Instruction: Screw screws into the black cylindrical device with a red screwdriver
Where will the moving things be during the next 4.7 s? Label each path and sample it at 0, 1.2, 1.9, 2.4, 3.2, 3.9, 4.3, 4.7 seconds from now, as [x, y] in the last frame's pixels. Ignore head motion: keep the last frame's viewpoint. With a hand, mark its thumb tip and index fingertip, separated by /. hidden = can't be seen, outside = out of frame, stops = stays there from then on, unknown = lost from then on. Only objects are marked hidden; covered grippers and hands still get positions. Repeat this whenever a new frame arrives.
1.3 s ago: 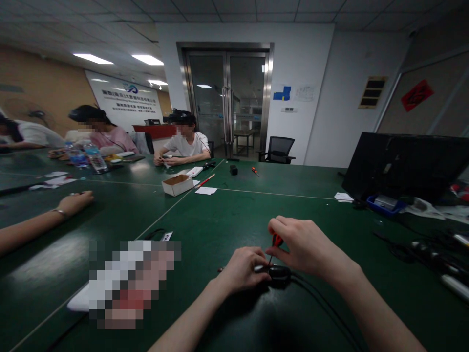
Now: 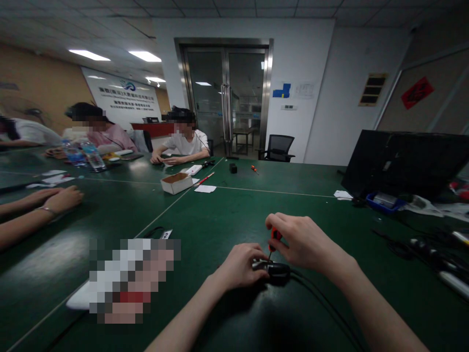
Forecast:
left hand: [267, 276]/[270, 267] [265, 268]/[269, 269] [263, 270]/[269, 271] [262, 267]/[267, 269] stops

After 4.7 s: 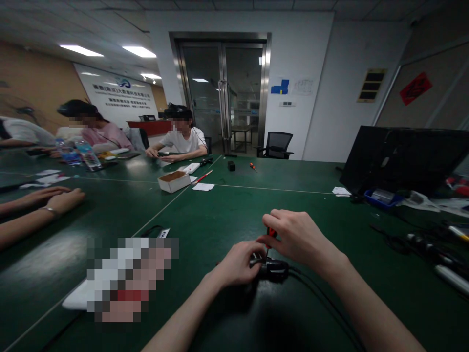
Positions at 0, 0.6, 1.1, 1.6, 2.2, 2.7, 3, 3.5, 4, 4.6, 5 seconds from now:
right hand: [264, 236]/[267, 232] [268, 240]/[266, 232] [265, 237]/[270, 233] [264, 236]/[271, 232] [265, 236]/[270, 233] [264, 237]/[269, 232] [271, 236]/[266, 229] [270, 235]/[266, 229] [273, 235]/[268, 227] [271, 232]/[266, 222] [260, 235]/[271, 228]

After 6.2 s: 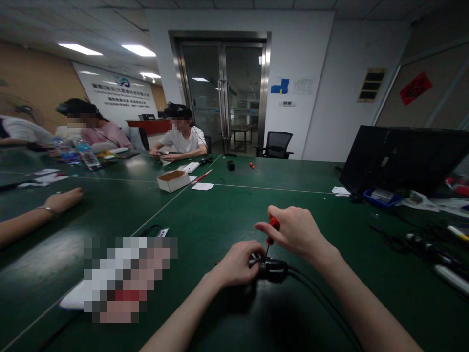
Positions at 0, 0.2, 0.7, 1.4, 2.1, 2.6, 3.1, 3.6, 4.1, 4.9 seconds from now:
right hand: [261, 220]/[273, 226] [262, 229]/[267, 224] [254, 232]/[265, 235] [264, 230]/[267, 224] [260, 222]/[261, 223] [265, 231]/[264, 225] [257, 226]/[262, 232] [261, 226]/[271, 226] [266, 231]/[264, 225] [262, 235]/[263, 228]

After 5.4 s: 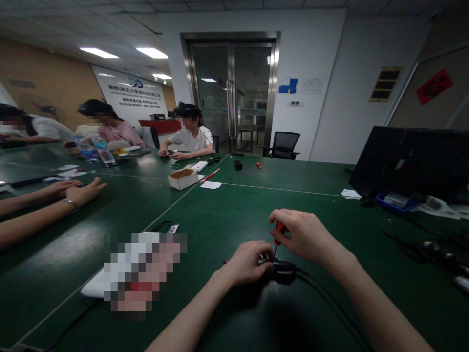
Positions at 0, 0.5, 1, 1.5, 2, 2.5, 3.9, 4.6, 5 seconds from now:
right hand: [275, 231]/[270, 226] [271, 232]/[275, 226] [278, 235]/[271, 221] [269, 227]/[270, 231] [273, 233]/[274, 226] [267, 231]/[273, 235] [265, 228]/[279, 230] [270, 230]/[279, 231] [269, 236]/[275, 228]

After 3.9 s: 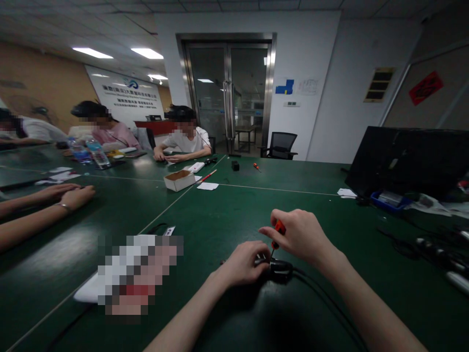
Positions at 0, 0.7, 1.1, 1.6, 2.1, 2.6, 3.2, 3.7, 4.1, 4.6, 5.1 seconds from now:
red screwdriver: [278, 235] [277, 235] [276, 235] [276, 236] [275, 236] [275, 235] [275, 235] [274, 232] [276, 228] [275, 228] [286, 218]
right hand: [262, 228]/[275, 230] [266, 230]/[276, 231] [266, 236]/[271, 229] [264, 232]/[270, 229] [269, 232]/[271, 228] [271, 233]/[272, 228] [269, 234]/[272, 227] [269, 233]/[273, 226] [273, 234]/[273, 223] [270, 230]/[273, 223] [278, 212]/[284, 212]

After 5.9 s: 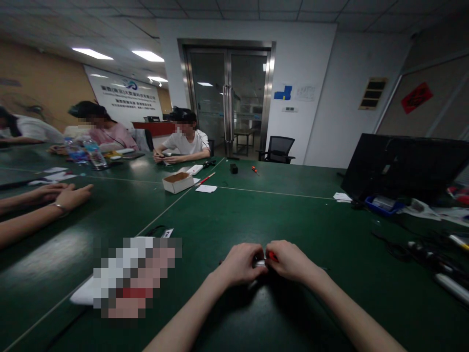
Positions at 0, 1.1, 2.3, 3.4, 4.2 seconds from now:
red screwdriver: [272, 256] [284, 273] hidden [277, 263] [280, 263]
black and silver cylindrical device with cord: [262, 265] [268, 274] hidden [428, 280] [428, 280]
left hand: [263, 269]/[262, 264] [270, 286]/[268, 272] [257, 255]/[263, 251] [263, 259]/[267, 257] [271, 263]/[269, 253]
right hand: [269, 261]/[268, 263] [276, 284]/[281, 279] unknown

